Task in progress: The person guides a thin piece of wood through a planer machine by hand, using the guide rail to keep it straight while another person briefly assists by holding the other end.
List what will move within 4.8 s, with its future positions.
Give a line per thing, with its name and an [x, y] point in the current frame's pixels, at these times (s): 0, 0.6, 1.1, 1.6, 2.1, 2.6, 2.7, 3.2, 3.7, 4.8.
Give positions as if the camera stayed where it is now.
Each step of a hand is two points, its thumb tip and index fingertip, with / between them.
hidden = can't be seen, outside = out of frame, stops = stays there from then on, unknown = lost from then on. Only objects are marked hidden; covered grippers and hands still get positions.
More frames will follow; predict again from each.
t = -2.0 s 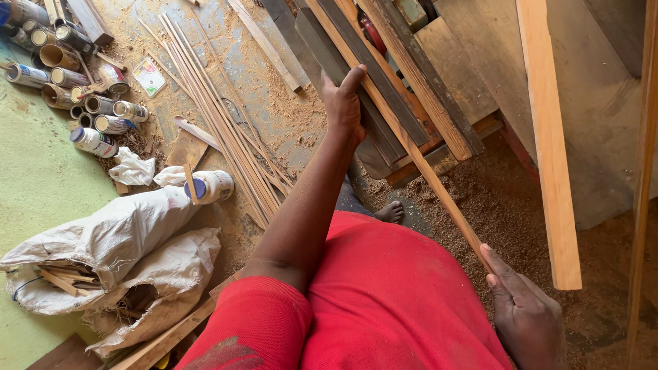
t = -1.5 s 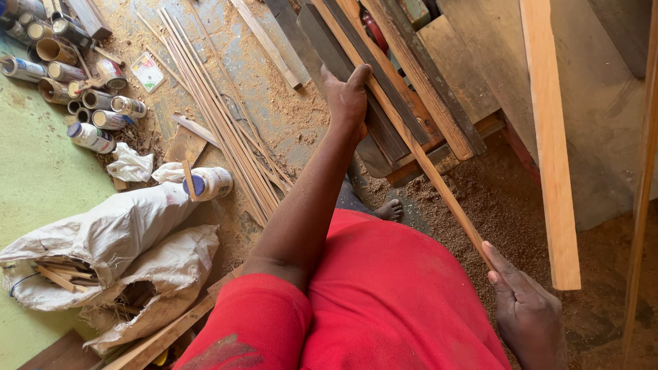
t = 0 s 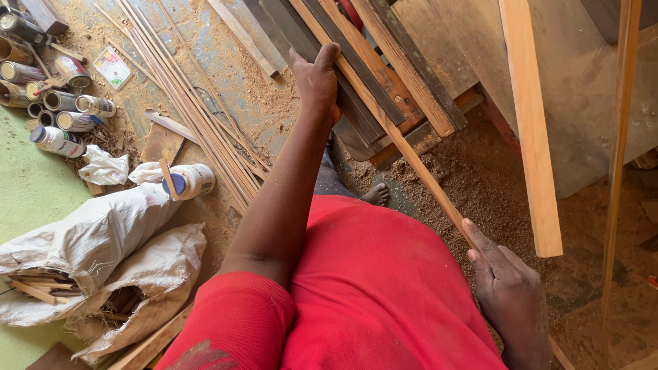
long thin wooden strip: [397, 139] [393, 139] [388, 140] [387, 142] [387, 142] [378, 137] [385, 145] [416, 120] [385, 131] [392, 128]
dark brown wooden block: [339, 67] [331, 66] [321, 68] [320, 69] [321, 69] [314, 68] [319, 73] [320, 69] [337, 66] [345, 57]
left hand: [335, 47]/[301, 42] [337, 56]/[289, 57] [337, 59]/[287, 62] [338, 57]/[285, 56] [336, 57]/[285, 55] [335, 58]/[284, 57] [329, 52]/[284, 55] [294, 48]/[305, 49] [305, 46]/[324, 43] [335, 39]/[309, 55]
right hand: [468, 250]/[466, 221] [460, 250]/[459, 223] [454, 242]/[454, 217] [453, 244]/[452, 219] [451, 246]/[451, 220] [450, 246]/[448, 219] [449, 247]/[453, 217] [494, 236]/[504, 205] [465, 258]/[465, 226] [472, 256]/[470, 227]

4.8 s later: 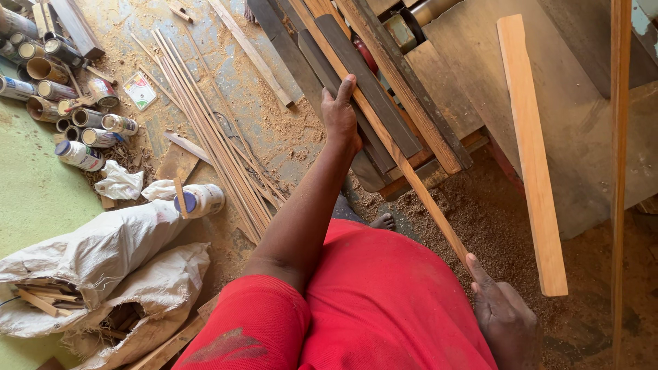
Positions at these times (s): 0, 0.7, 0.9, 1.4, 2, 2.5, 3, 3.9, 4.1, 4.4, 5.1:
long thin wooden strip: [399, 159] [422, 150] [419, 147] [411, 174] [432, 190] [406, 194] [405, 192] [406, 207] [403, 204] [425, 245] [458, 270]
dark brown wooden block: [360, 95] [332, 114] [337, 115] [345, 116] [332, 146] [319, 197] [318, 190] stops
left hand: [352, 77]/[326, 89] [313, 100]/[315, 109] [318, 101]/[317, 110] [333, 103]/[317, 110] [304, 141]/[324, 137] [295, 167]/[302, 164] [325, 158]/[288, 148] [390, 187]/[400, 190] [387, 177]/[399, 185] [415, 208]/[423, 212] [309, 151]/[262, 150]
right hand: [473, 288]/[471, 258] [500, 265]/[509, 244] [496, 256]/[502, 242] [487, 277]/[476, 284] [507, 295]/[510, 292] [500, 328]/[499, 320] [506, 337]/[512, 327] [512, 340]/[516, 338] [513, 334]/[516, 333] [515, 343]/[518, 342] [521, 367]/outside

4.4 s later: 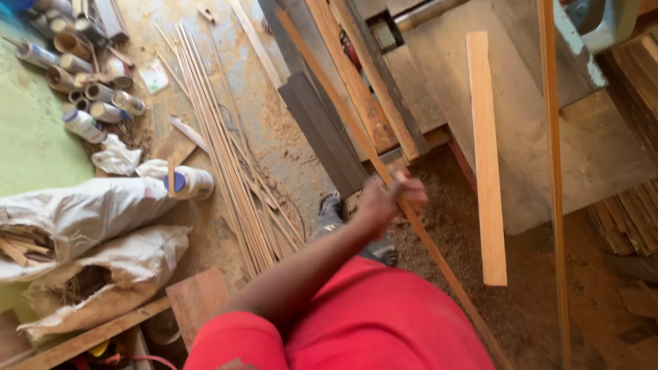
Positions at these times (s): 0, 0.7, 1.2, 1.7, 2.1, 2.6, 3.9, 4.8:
long thin wooden strip: [413, 220] [442, 257] [443, 253] [442, 246] [442, 246] [442, 246] [442, 246] hidden
dark brown wooden block: [323, 134] [323, 134] [383, 125] [386, 120] [382, 113] [380, 102] [387, 105] [404, 121]
flat light wooden board: [486, 157] [486, 157] [486, 157] [486, 157] [492, 118] [419, 146] [413, 128] [421, 149]
left hand: [407, 180]/[415, 185] [317, 119]/[273, 115] [388, 137]/[342, 125] [385, 141]/[356, 118] [382, 139]/[366, 111] [392, 137]/[368, 111] [412, 151]/[365, 112] [408, 146]/[365, 116]
right hand: [489, 332]/[492, 334] [492, 357]/[494, 362] [493, 358]/outside [506, 313]/[526, 306] [497, 268]/[522, 250] [463, 298]/[468, 281] [443, 253]/[445, 238] [441, 267]/[438, 228]

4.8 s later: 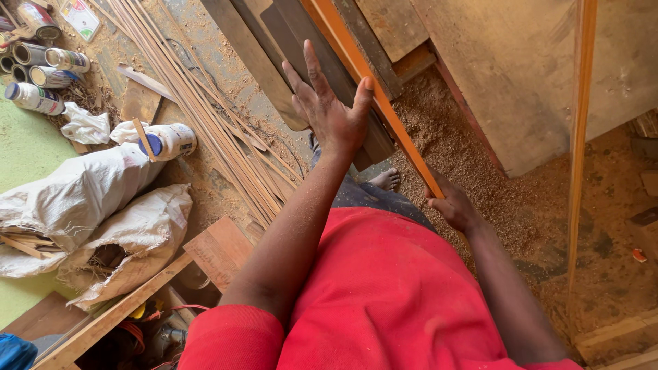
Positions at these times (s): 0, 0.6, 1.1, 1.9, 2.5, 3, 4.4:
long thin wooden strip: hidden hidden hidden [487, 286] [485, 288] [479, 272] hidden
flat light wooden board: [378, 95] [369, 98] [348, 93] [346, 93] [346, 95] [353, 92] [346, 63]
left hand: [371, 80]/[306, 48] [359, 72]/[299, 49] [354, 72]/[327, 47] [347, 67]/[312, 41] [354, 71]/[308, 40] [361, 71]/[282, 51] [366, 63]/[292, 41]
right hand: [432, 205]/[426, 162] [447, 223]/[445, 190] [443, 225]/[442, 193] [443, 223]/[447, 189] [442, 225]/[446, 179] [448, 213]/[447, 187] [448, 201]/[445, 195]

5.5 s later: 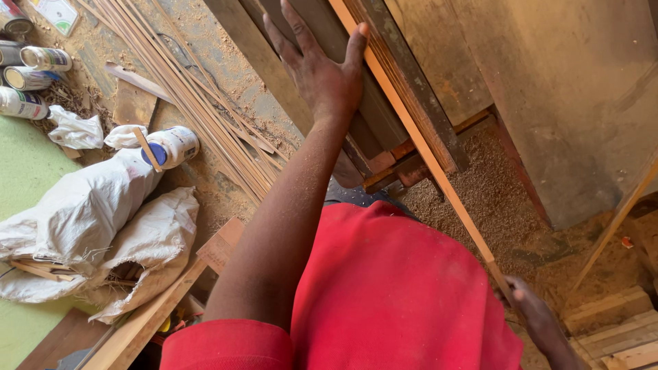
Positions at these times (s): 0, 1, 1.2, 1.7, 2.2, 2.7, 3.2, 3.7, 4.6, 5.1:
long thin wooden strip: [499, 277] [487, 256] [483, 247] [484, 249] [485, 266] [479, 251] [480, 254] [484, 256] [506, 293] [506, 293]
dark brown wooden block: [344, 67] [333, 42] [332, 39] [332, 40] [314, 28] [309, 24] [307, 18] [309, 19] [346, 66] [329, 59]
flat light wooden board: [401, 111] [394, 97] [390, 91] [391, 93] [378, 73] [375, 70] [368, 63] [373, 62] [407, 111] [400, 115]
left hand: [364, 32]/[280, 5] outside outside outside outside outside outside outside outside outside
right hand: [510, 283]/[497, 276] [483, 258]/[485, 254] [475, 242]/[474, 239] [475, 250]/[482, 244] [505, 300]/[506, 309] [484, 265]/[486, 275] [481, 273]/[486, 279] [486, 278]/[497, 284] [471, 206]/[495, 190] [339, 44]/outside

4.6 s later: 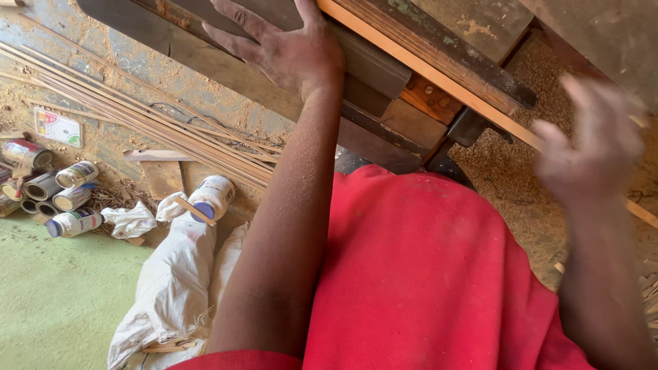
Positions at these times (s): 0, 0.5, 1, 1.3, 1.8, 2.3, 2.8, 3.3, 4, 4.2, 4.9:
dark brown wooden block: [334, 53] [316, 57] [244, 23] [270, 41] [256, 19] [262, 11] [261, 16] [248, 26] [266, 25] [284, 28] [288, 11]
flat light wooden board: [416, 64] [417, 73] [353, 30] [339, 26] [328, 16] [325, 10] [329, 12] [323, 24] [345, 31] [346, 23] [359, 14]
left hand: outside outside [285, 11]/outside [283, 71]/outside [266, 15]/outside [269, 31]/outside [271, 30]/outside [262, 27]/outside [262, 29]/outside [264, 33]/outside [293, 40]/outside
right hand: [531, 126]/[552, 96] [319, 36]/outside [318, 61]/outside [327, 66]/[325, 5] [315, 61]/[321, 8] [307, 61]/[312, 6] [308, 58]/[311, 6] [301, 59]/[304, 6] [326, 78]/[333, 25] [346, 84]/[357, 30] [341, 69]/[367, 19]

